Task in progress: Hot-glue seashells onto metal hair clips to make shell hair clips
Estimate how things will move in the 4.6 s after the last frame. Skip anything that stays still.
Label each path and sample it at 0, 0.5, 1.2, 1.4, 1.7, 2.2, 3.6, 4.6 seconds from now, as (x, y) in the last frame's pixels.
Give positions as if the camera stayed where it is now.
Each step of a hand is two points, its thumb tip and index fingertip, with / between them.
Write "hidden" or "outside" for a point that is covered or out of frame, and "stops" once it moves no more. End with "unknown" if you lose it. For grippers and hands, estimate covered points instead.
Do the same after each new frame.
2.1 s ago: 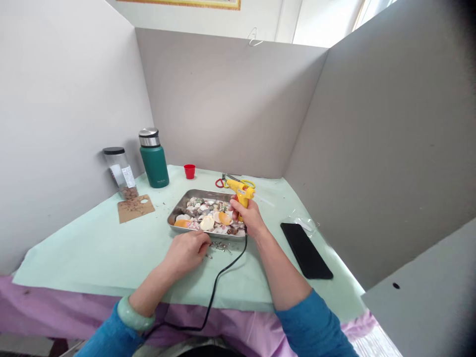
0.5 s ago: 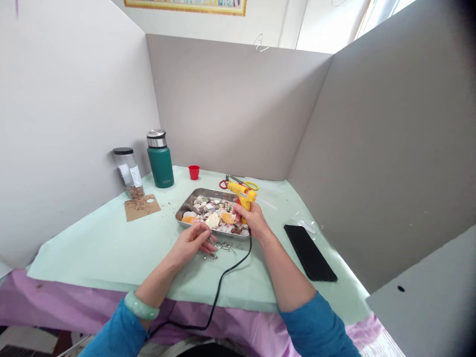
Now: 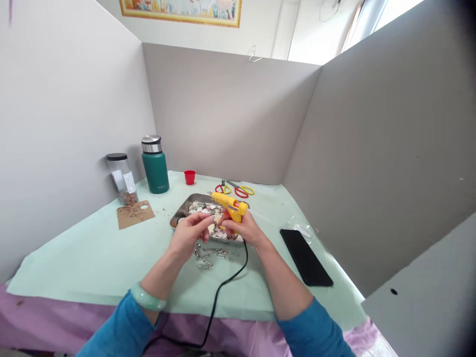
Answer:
left hand: (214, 219)/(211, 221) (222, 216)/(221, 220) (221, 219)/(218, 225) (220, 218)/(217, 223) (223, 218)/(220, 219) (222, 220)/(218, 220) (222, 214)/(221, 214) (217, 216)/(220, 213)

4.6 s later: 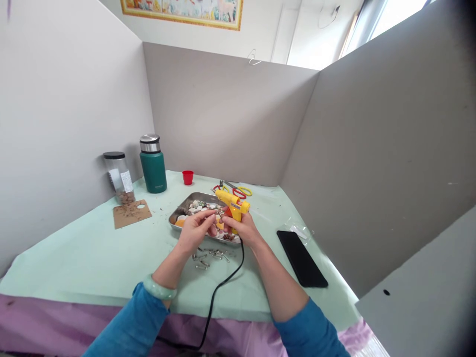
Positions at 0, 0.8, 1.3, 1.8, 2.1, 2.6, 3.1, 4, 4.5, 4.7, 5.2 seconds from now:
yellow hot glue gun: (235, 204) (224, 211) (230, 209) (228, 213) (225, 218) (233, 209) (234, 208) (236, 206) (239, 202) (238, 204) (235, 206)
metal tray of seashells: (206, 217) (206, 217) (208, 221) (209, 223) stops
left hand: (215, 217)/(218, 214) (189, 230)/(195, 227) (189, 232)/(195, 234) (191, 233)/(195, 236) (194, 242)/(190, 247) (194, 241)/(187, 246) (204, 218)/(203, 222) (211, 214)/(211, 211) (211, 220)/(207, 221) (213, 222)/(209, 221) (205, 209)/(206, 207)
right hand: (223, 218)/(224, 211) (220, 224)/(221, 219) (224, 222)/(226, 219) (223, 227)/(225, 227) (222, 232)/(224, 230) (227, 220)/(229, 217) (228, 218)/(228, 215) (228, 216)/(230, 213) (231, 213)/(232, 210) (230, 213)/(231, 210) (226, 218)/(226, 214)

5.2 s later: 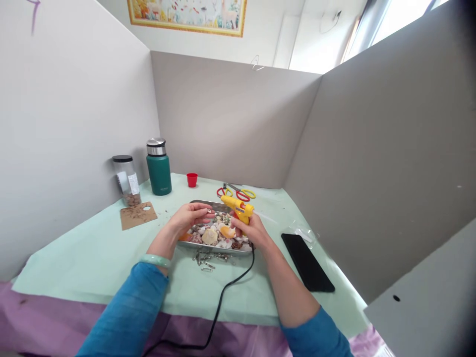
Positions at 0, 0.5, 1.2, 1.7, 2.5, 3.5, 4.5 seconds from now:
metal hair clip: hidden hidden hidden hidden (206, 257) (223, 210) (224, 211)
small brownish seashell: (213, 211) (208, 210) (209, 207) (210, 221) (210, 235) stops
left hand: (210, 211)/(211, 209) (208, 209)/(208, 207) (209, 209)/(208, 207) (210, 224)/(212, 222) (203, 257)/(206, 260) (222, 210)/(222, 217) (226, 213)/(223, 214)
right hand: (231, 220)/(231, 216) (230, 222)/(229, 218) (229, 225)/(228, 222) (230, 223)/(229, 220) (230, 222)/(230, 220) (230, 210)/(232, 205) (225, 214)/(227, 209)

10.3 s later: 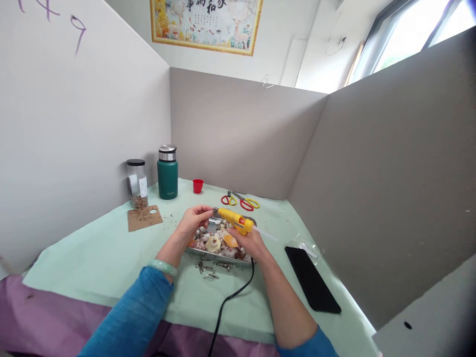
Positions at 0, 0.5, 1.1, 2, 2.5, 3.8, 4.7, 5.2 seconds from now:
yellow hot glue gun: (238, 221) (236, 223) (236, 223) (238, 221) (225, 235) (227, 243) stops
metal hair clip: (213, 209) (211, 209) (213, 210) (214, 210) (203, 205) (188, 202) (217, 207) (220, 211)
left hand: (215, 212)/(214, 212) (213, 210)/(211, 210) (214, 211)/(213, 211) (215, 213)/(213, 212) (205, 205)/(203, 205) (188, 202)/(186, 202) (218, 208)/(216, 208) (221, 213)/(220, 213)
right hand: (229, 229)/(230, 232) (227, 231)/(228, 233) (228, 231)/(230, 234) (229, 229)/(232, 234) (220, 244)/(228, 240) (209, 228)/(209, 229) (226, 206)/(222, 204) (225, 209)/(224, 208)

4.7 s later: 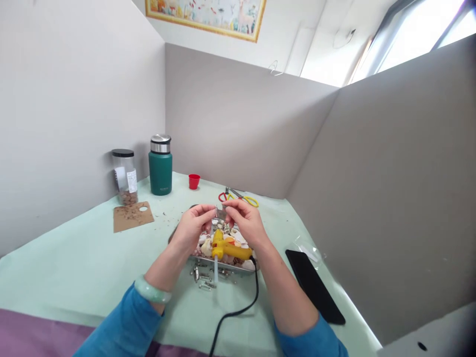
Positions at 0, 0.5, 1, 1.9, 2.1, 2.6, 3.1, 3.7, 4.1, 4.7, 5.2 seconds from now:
yellow hot glue gun: (226, 248) (226, 248) (226, 248) (226, 248) (226, 248) (226, 248) (226, 248) (247, 210) (242, 220) (237, 224) (238, 223)
metal hair clip: (216, 209) (220, 214) (220, 215) (220, 215) (219, 216) (218, 217) (210, 211) (206, 212) stops
small dark seashell: (223, 206) (223, 211) (225, 211) (222, 213) (220, 213) (219, 213) (210, 209) (206, 209) stops
left hand: (218, 211)/(216, 210) (221, 216)/(220, 215) (220, 216)/(218, 216) (222, 218)/(220, 218) (221, 218)/(219, 217) (220, 219)/(217, 219) (214, 214)/(211, 213) (209, 213)/(205, 212) stops
right hand: (228, 208)/(223, 205) (226, 212)/(224, 210) (229, 211)/(227, 209) (225, 213)/(225, 214) (224, 214)/(222, 214) (223, 218)/(222, 217) (231, 220)/(233, 218) (247, 224)/(244, 214) (244, 229)/(235, 235) (235, 233)/(232, 247) (235, 232)/(236, 248)

